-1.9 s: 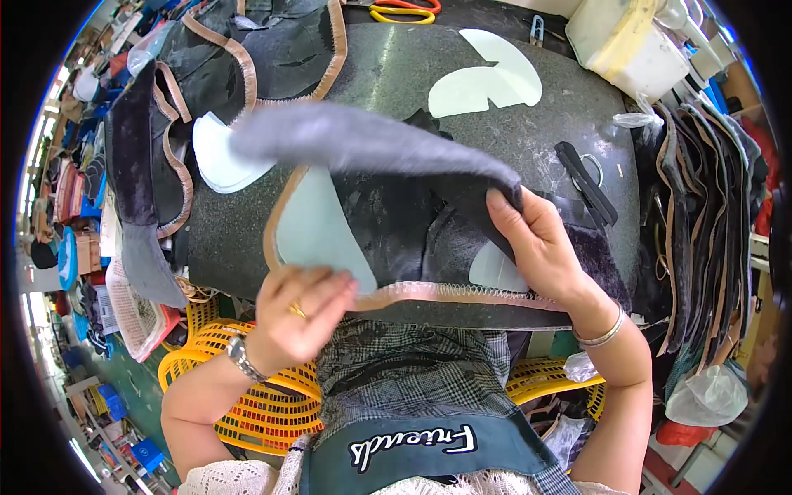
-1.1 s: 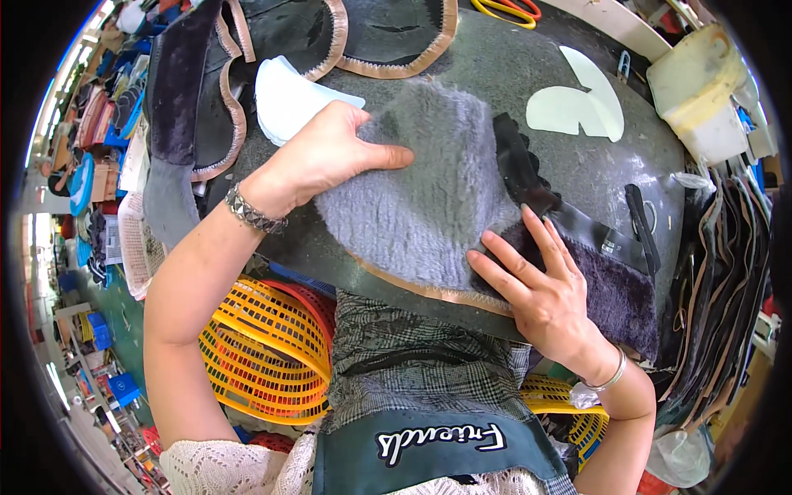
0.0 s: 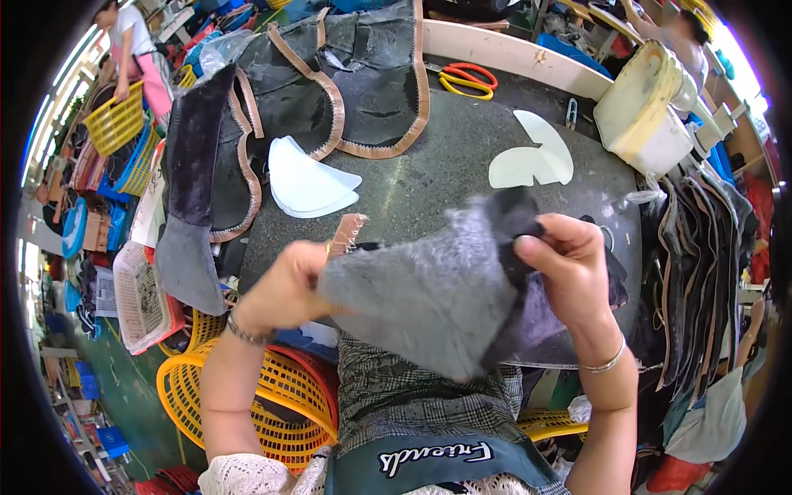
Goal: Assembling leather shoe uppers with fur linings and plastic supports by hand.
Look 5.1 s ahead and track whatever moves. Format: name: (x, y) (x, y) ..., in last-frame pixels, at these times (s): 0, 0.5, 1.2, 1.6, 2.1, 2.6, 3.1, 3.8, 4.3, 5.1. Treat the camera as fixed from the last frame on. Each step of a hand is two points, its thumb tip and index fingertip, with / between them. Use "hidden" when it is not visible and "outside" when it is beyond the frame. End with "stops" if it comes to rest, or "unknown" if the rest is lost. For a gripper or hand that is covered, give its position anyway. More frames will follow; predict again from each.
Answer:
black leather shoe upper with tan trim: (517, 220) (474, 306) (463, 296) (451, 346) (756, 279) (719, 263) hidden hidden hidden hidden
grey and purple fur lining: (464, 297) (472, 369) (455, 350) (450, 385) (772, 223) (728, 241) hidden hidden hidden hidden
black leather shoe upper with tan trim: (377, 68) (377, 68) (377, 68) (377, 68) (377, 68) (383, 47) (540, 161) (507, 332) (521, 317) (520, 299)
left hand: (358, 314)/(361, 296) (437, 343)/(435, 316) (413, 314)/(421, 291) (398, 381)/(408, 375) (416, 206)/(434, 180) (441, 78)/(403, 40) (446, 243)/(482, 211) (561, 306)/(561, 304) (552, 268)/(580, 237) (559, 224)/(593, 210)
right hand: (512, 242)/(511, 231) (484, 315)/(485, 302) (470, 301)/(470, 263) (509, 355)/(509, 327) unknown

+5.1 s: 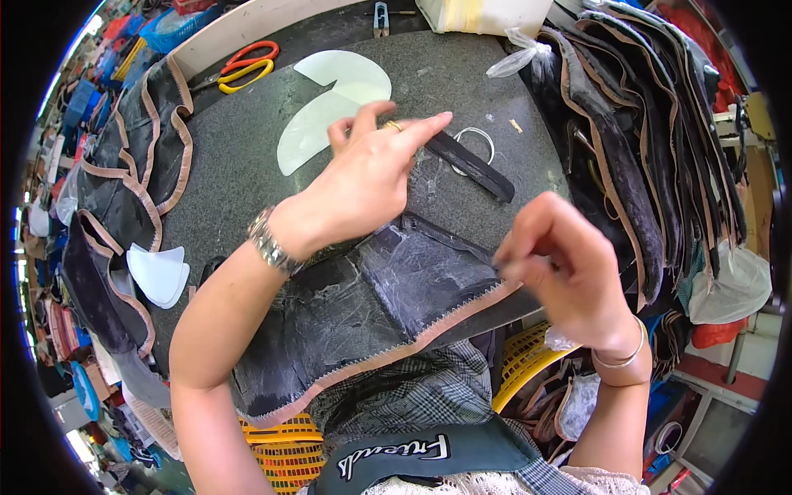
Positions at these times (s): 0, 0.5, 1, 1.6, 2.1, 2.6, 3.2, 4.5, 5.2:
black leather shoe upper with tan trim: (353, 309) (379, 323) (382, 331) (399, 324) (348, 317) (348, 317) (348, 317) (312, 325) (292, 322)
black reinforcement strip: (470, 165) (501, 307) (454, 239) (452, 241) (433, 260) stops
white notched plastic heel support: (346, 71) (346, 71) (346, 71) (346, 71) (346, 71) (357, 67) outside (390, 299) (380, 300)
white notched plastic heel support: (312, 126) (312, 126) (312, 126) (312, 126) (312, 126) (331, 112) (334, 115) (331, 156) (331, 156)
left hand: (402, 166)/(443, 122) (407, 277)/(412, 240) (390, 276)/(397, 258) (388, 272)/(412, 241) (336, 187)/(334, 142) (325, 172)/(327, 143) (313, 170)/(324, 144) (391, 360)/(372, 319) (367, 352)/(371, 319)
right hand: (507, 269)/(517, 252) (526, 312)/(528, 310) (451, 229)/(460, 228) (484, 250)/(495, 251) (421, 135)/(429, 129) (373, 46)/(365, 34) outside (429, 365)/(383, 288) (425, 327)/(398, 304)

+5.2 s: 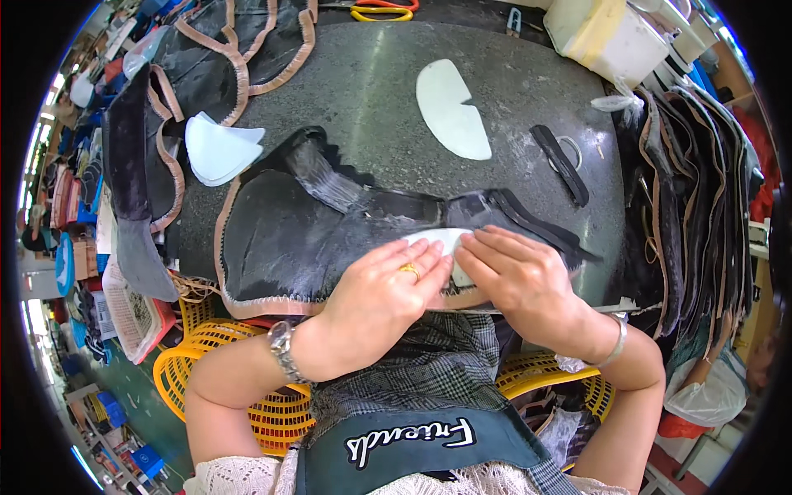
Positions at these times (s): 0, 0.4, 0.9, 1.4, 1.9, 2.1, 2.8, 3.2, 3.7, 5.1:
black leather shoe upper with tan trim: (353, 241) (390, 194) (338, 191) (338, 191) (384, 204) (382, 220) (356, 260) (345, 245) (284, 343) (350, 296)
grey and purple fur lining: (129, 186) (129, 186) (129, 186) (129, 186) (129, 186) (129, 186) (129, 186) (123, 157) (219, 214) (355, 408)
white notched plastic heel support: (445, 251) (507, 229) (526, 228) stops
pale blue plastic toe support: (222, 150) (222, 150) (164, 129) (283, 195) (301, 238) (301, 238) (301, 238) (301, 238) (301, 238) hidden
left hand: (425, 291)/(443, 258) (282, 212)/(278, 196) (246, 208)/(246, 185) (285, 192)/(280, 174) (386, 129)/(373, 62) (399, 122)/(402, 112) (368, 146)/(373, 151) (169, 175)/(119, 152) (178, 330)/(177, 269) (249, 284)/(279, 266)
right hand: (485, 286)/(472, 253) (493, 219)/(492, 183) (211, 105)/(228, 88) (331, 225)/(330, 200) (357, 289)/(356, 268) (435, 149)/(423, 158) (376, 230)/(369, 179) (406, 223)/(396, 208) (316, 89)/(240, 221) (307, 391)/(330, 372)

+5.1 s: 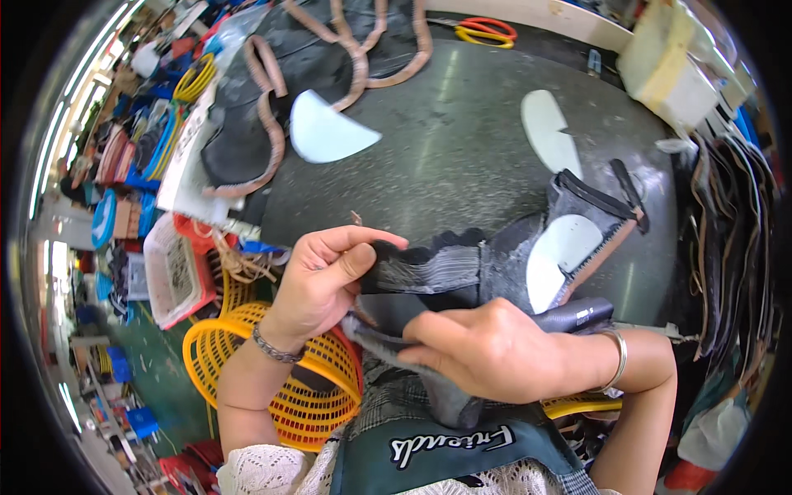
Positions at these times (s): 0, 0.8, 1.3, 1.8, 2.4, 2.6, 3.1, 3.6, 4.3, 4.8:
black leather shoe upper with tan trim: (489, 266) (448, 249) (457, 245) (450, 256) (501, 211) (533, 215) (534, 200) (534, 187) (498, 202) (502, 170)
grey and purple fur lining: (458, 384) (417, 374) (428, 359) (428, 370) (444, 355) (455, 346) (452, 327) (477, 300) (492, 269) (507, 256)
left hand: (370, 250)/(398, 240) (326, 277)/(359, 267) (343, 288)/(349, 270) (365, 324)/(373, 304) (366, 330)/(354, 316) (377, 337)/(385, 316) (412, 310)/(395, 282) (427, 285)/(439, 267) (453, 244)/(463, 202) (467, 228)/(479, 201)
right hand: (408, 365)/(438, 347) (371, 306)/(397, 307) (409, 306)/(424, 301) (422, 323)/(442, 322) (413, 299)/(418, 281) (453, 308)/(460, 295) (448, 283)/(455, 265) (485, 246)/(492, 235) (536, 232)/(540, 219) (520, 191)/(539, 176)

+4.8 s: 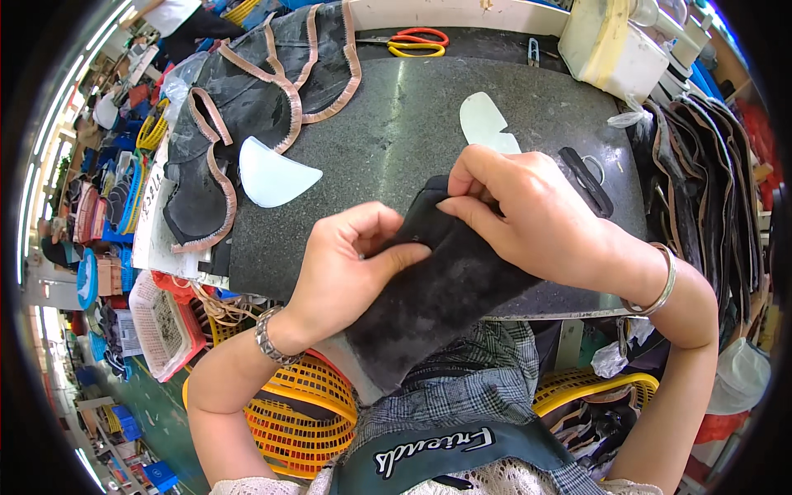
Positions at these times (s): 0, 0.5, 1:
black leather shoe upper with tan trim: (433, 192) (422, 213) (416, 201)
grey and purple fur lining: (439, 285) (423, 300) (419, 294)
left hand: (411, 254)/(419, 225) (404, 265)/(408, 239) (397, 263)/(399, 223)
right hand: (451, 212)/(469, 192) (452, 253)/(447, 239) (427, 219)/(441, 199)

